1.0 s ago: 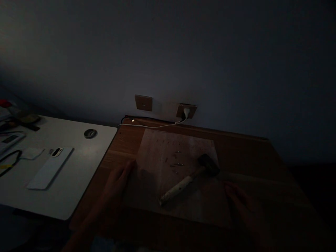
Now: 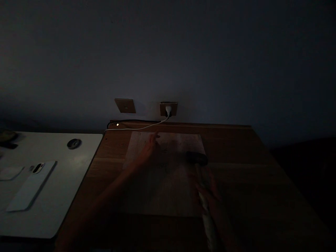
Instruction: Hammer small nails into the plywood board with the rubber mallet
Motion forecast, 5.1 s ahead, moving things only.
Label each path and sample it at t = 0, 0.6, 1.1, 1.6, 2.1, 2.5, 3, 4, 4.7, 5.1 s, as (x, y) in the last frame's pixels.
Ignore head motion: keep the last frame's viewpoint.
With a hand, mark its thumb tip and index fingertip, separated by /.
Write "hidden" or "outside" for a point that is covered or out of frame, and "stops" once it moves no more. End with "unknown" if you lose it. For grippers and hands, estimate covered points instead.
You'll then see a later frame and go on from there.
rubber mallet with pale handle: (202, 190) (203, 186) (202, 185) (208, 177) (204, 167) (206, 168) (208, 170) (198, 166) (196, 167) (200, 168)
small metal nail: hidden (169, 147) (187, 142) (188, 141) (187, 142) hidden hidden hidden hidden hidden
small metal nail: hidden hidden hidden hidden hidden (173, 141) (181, 140) stops
left hand: (157, 145)/(159, 133) (166, 151)/(170, 149) (185, 145)/(190, 143) (185, 145)/(190, 141) (187, 146)/(190, 137) (174, 152)/(175, 149) (178, 143)/(182, 142) (178, 145)/(183, 135) (165, 164)/(167, 164) (168, 155)/(172, 154)
right hand: (195, 181)/(200, 169) (197, 177)/(199, 169) (198, 176)/(198, 173) (203, 168)/(201, 166) (197, 161)/(197, 156) (198, 162)/(199, 157) (202, 164)/(200, 162) (191, 160)/(191, 155) (188, 163)/(189, 157) (192, 163)/(194, 158)

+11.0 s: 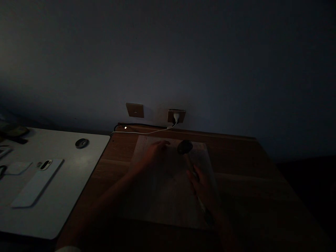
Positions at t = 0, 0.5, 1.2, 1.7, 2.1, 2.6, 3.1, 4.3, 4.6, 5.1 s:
rubber mallet with pale handle: (195, 175) (195, 173) (184, 169) (183, 169) (188, 171) (189, 171) (184, 169) (178, 168) stops
right hand: (187, 170)/(187, 167) (186, 168)/(186, 164) (175, 164)/(175, 161) (174, 166)/(174, 161) (178, 167)/(179, 162) (180, 167)/(178, 164) (175, 165)/(174, 162) (171, 165)/(169, 158) stops

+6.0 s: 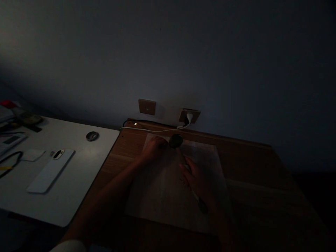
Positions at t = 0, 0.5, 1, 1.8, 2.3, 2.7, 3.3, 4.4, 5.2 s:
rubber mallet with pale handle: (188, 169) (185, 167) (186, 167) (190, 172) (183, 170) (175, 165) (193, 188) (192, 183) (271, 195)
plywood board: (180, 179) (180, 179) (180, 179) (180, 179) (180, 179) (180, 179) (180, 179) (180, 179) (195, 184)
small metal nail: (167, 144) (165, 144) (162, 143) (161, 142) (161, 143) (159, 142) hidden (174, 144) (174, 144)
left hand: (164, 146)/(168, 146) (164, 146)/(167, 139) (164, 149)/(165, 144) (158, 145)/(162, 143) (158, 146)/(161, 146) (157, 146)/(160, 135) (158, 142)/(161, 136) (155, 176)/(179, 171) (160, 178)/(158, 163)
right hand: (179, 164)/(177, 160) (176, 162)/(175, 158) (179, 163)/(178, 159) (182, 167)/(181, 162) (175, 165)/(173, 159) (167, 161)/(166, 159) (193, 173)/(186, 176) (173, 202)/(166, 187) (235, 204)/(230, 193)

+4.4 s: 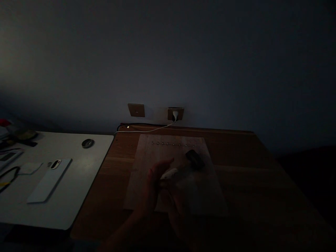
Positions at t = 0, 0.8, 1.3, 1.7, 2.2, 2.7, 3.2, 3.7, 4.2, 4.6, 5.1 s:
rubber mallet with pale handle: (180, 170) (254, 174) (254, 174) (254, 174) (254, 174) (186, 170) (195, 174) stops
plywood board: (174, 173) (187, 175) (241, 175) (243, 174) (184, 169) (179, 170) stops
left hand: (147, 168)/(169, 162) (155, 174)/(153, 161) (210, 186)/(213, 172) (211, 189)/(218, 176) (144, 177)/(152, 171) (152, 182)/(154, 170) (154, 161)/(157, 156) (159, 143)/(162, 143) (158, 141)/(161, 143) (163, 142)/(167, 144) (170, 135)/(168, 137)
right hand: (164, 189)/(158, 179) (225, 187)/(221, 180) (287, 191)/(279, 186) unknown

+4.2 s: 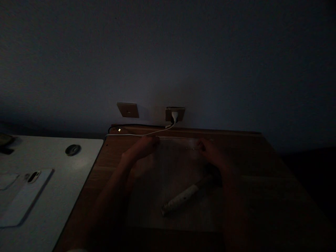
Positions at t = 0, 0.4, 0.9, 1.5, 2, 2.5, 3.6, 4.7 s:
left hand: (154, 146)/(158, 147) (160, 146)/(165, 148) (168, 140)/(166, 142) (165, 148)/(168, 145) (167, 146)/(167, 148) (169, 143)/(169, 146) (173, 141)/(178, 146) (178, 155)/(178, 163)
right hand: (201, 149)/(195, 146) (194, 149)/(190, 150) (189, 148)/(184, 147) (184, 147)/(179, 147) (182, 148)/(176, 148) (185, 143)/(181, 142) (177, 151)/(170, 148) (220, 194)/(216, 189)

